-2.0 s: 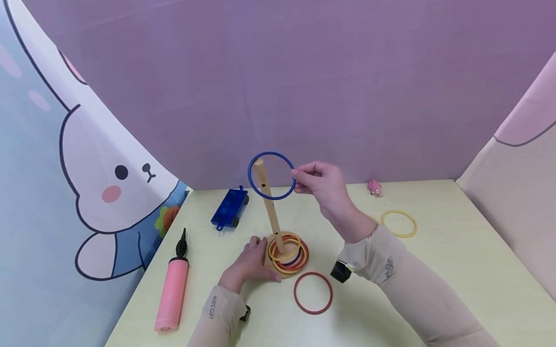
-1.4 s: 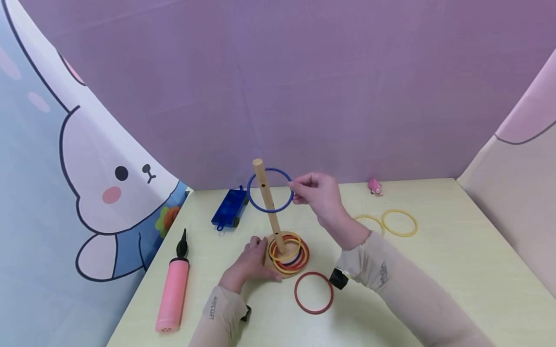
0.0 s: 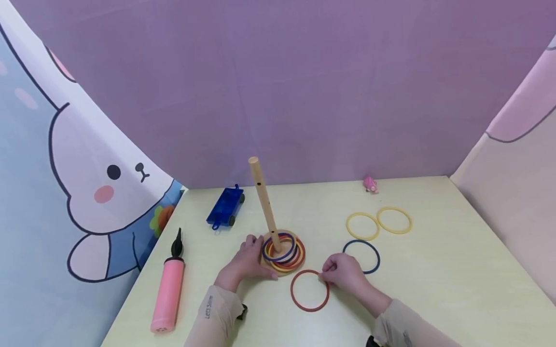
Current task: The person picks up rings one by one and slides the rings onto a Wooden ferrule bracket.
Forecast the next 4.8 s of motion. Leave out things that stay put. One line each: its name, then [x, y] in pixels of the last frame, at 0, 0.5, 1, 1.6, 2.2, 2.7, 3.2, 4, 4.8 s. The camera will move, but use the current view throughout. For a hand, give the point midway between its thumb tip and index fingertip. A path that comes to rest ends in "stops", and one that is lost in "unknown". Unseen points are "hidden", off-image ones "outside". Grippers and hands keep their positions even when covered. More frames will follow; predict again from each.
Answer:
red ring: [309, 290] [313, 295] [310, 284] [288, 248] [263, 182] [268, 188] [280, 237] [278, 253] [278, 253]
right hand: [319, 276] [324, 283] [321, 273] [304, 237] [286, 175] [287, 183] [295, 231] [327, 245] [379, 257]

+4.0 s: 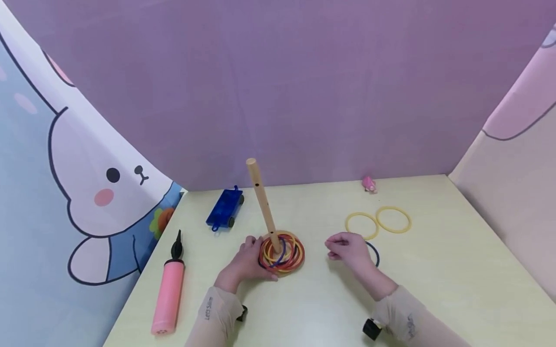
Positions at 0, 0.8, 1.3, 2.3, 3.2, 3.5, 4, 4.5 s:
blue ring: [361, 256] [360, 256] [360, 257] [335, 259] [287, 237] [274, 213] [261, 175] [276, 221]
right hand: [326, 245] [378, 256] [374, 260] [347, 250] [302, 224] [292, 200] [282, 164] [288, 210]

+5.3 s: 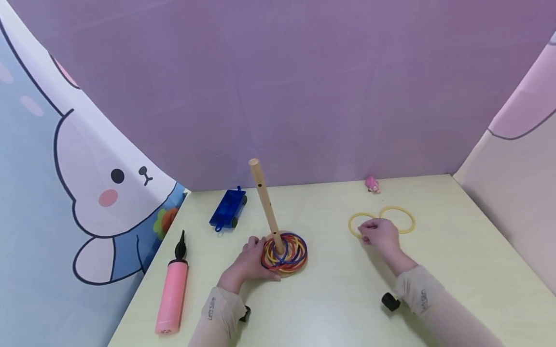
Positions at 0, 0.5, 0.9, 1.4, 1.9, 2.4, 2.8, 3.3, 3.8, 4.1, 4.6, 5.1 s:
yellow ring: [365, 227] [367, 227] [366, 231] [356, 245] [340, 250] [318, 250] [303, 249] [281, 226] [263, 175] [272, 186] [287, 241] [287, 239]
right hand: [359, 229] [378, 229] [382, 234] [369, 241] [352, 242] [330, 240] [315, 236] [296, 214] [285, 167] [288, 177] [300, 229] [342, 230]

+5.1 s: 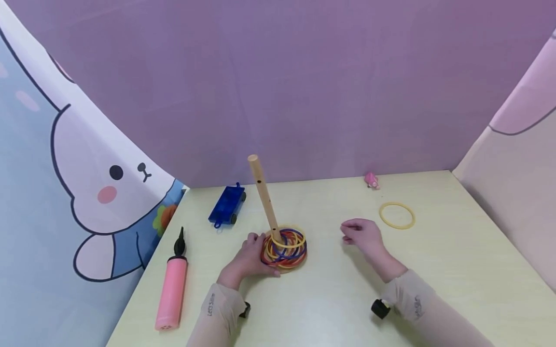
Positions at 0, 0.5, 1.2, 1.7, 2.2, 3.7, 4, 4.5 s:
yellow ring: [397, 215] [397, 215] [397, 216] [391, 228] [374, 244] [289, 238] [278, 204] [266, 171]
right hand: [341, 227] [392, 218] [411, 223] [407, 230] [388, 240] [305, 226] [297, 194] [286, 165]

